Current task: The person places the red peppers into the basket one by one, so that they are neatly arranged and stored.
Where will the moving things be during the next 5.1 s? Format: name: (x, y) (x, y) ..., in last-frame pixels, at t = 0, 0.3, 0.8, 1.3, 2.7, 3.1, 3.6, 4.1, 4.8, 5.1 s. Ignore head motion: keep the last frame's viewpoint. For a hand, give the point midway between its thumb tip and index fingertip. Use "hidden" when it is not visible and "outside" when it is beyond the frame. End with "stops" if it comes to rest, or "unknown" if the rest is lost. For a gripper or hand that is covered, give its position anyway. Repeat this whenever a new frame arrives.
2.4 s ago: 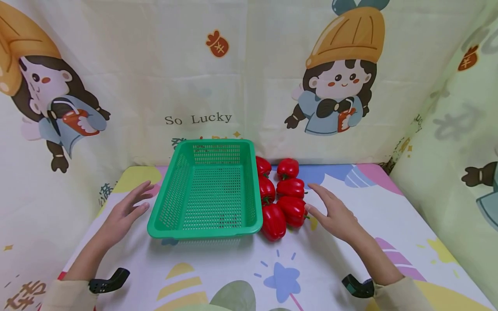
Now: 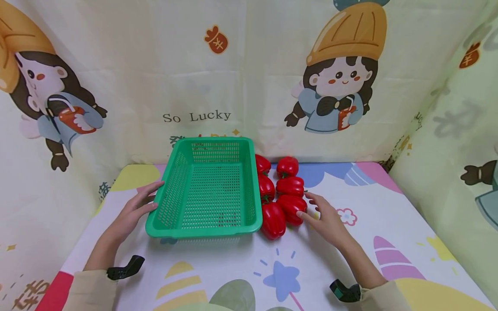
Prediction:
red bell pepper: (292, 209) (292, 209) (292, 209) (293, 205) (291, 194) (289, 191) (284, 188) (277, 187) (268, 185) (263, 185)
right hand: (301, 205) (298, 207) (297, 209) (300, 205) (300, 193) (298, 190) (293, 188) (288, 185) (277, 184) (272, 184)

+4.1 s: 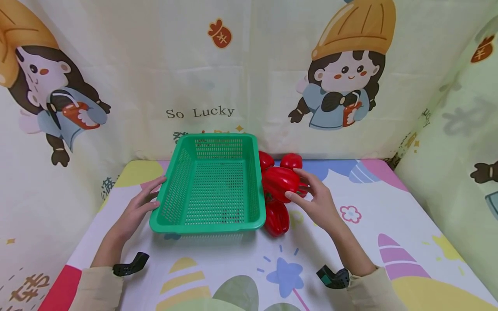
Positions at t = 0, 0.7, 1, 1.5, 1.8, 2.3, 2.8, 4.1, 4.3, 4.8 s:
red bell pepper: (281, 184) (272, 182) (267, 182) (259, 183) (256, 185) (251, 186) (243, 189) (237, 196) (238, 197) (238, 202)
right hand: (292, 183) (281, 182) (276, 182) (268, 183) (263, 183) (258, 186) (251, 187) (244, 193) (245, 194) (242, 200)

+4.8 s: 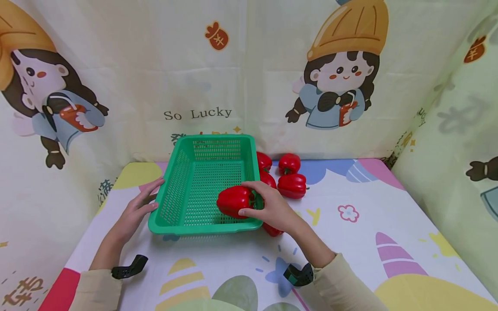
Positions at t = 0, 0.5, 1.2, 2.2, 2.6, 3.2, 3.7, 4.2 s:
red bell pepper: (236, 202) (234, 208) (229, 212) stops
right hand: (240, 200) (235, 207) (238, 201) (254, 199) (261, 199) (267, 202) (267, 204) (269, 207)

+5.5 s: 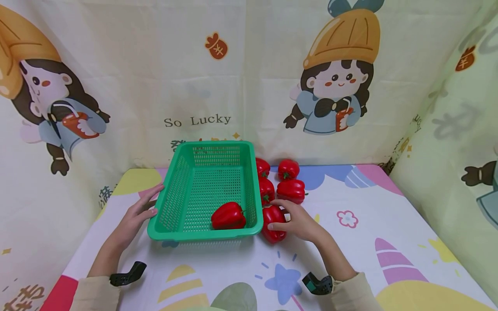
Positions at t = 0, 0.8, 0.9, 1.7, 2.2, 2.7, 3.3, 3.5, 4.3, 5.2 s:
red bell pepper: (273, 224) (273, 225) (273, 225) (277, 220) (279, 216) (281, 213) (282, 211) (282, 210) (280, 206) (276, 203)
right hand: (270, 217) (270, 219) (270, 219) (275, 214) (278, 211) (281, 208) (284, 204) (283, 203) (282, 199) (277, 197)

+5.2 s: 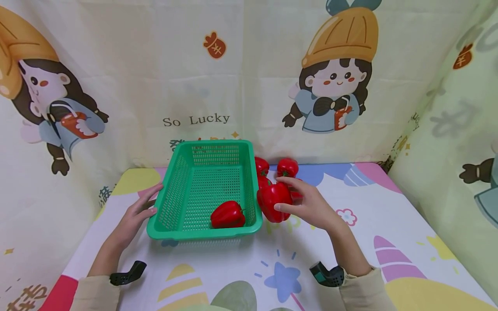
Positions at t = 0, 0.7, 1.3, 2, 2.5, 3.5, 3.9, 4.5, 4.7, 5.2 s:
red bell pepper: (275, 202) (268, 199) (262, 198) (257, 197) (251, 197) (242, 198) (239, 199) (232, 201) (230, 202) (225, 202)
right hand: (276, 195) (270, 192) (264, 191) (258, 190) (252, 190) (243, 191) (239, 192) (232, 194) (230, 194) (225, 195)

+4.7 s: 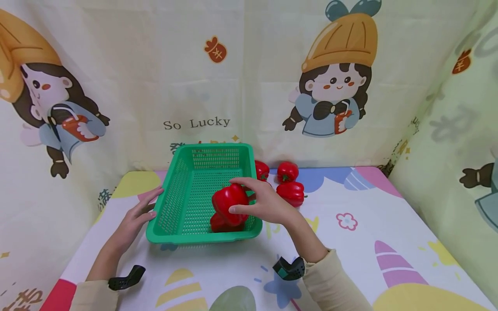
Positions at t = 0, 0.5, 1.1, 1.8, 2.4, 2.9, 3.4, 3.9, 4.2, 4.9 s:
red bell pepper: (230, 205) (225, 205) (219, 206) (212, 208) (204, 212) (199, 213) (196, 214) (189, 225) (197, 221) (197, 221)
right hand: (230, 197) (224, 198) (218, 199) (209, 201) (200, 206) (193, 206) (188, 211) (185, 214) (188, 212) (197, 203)

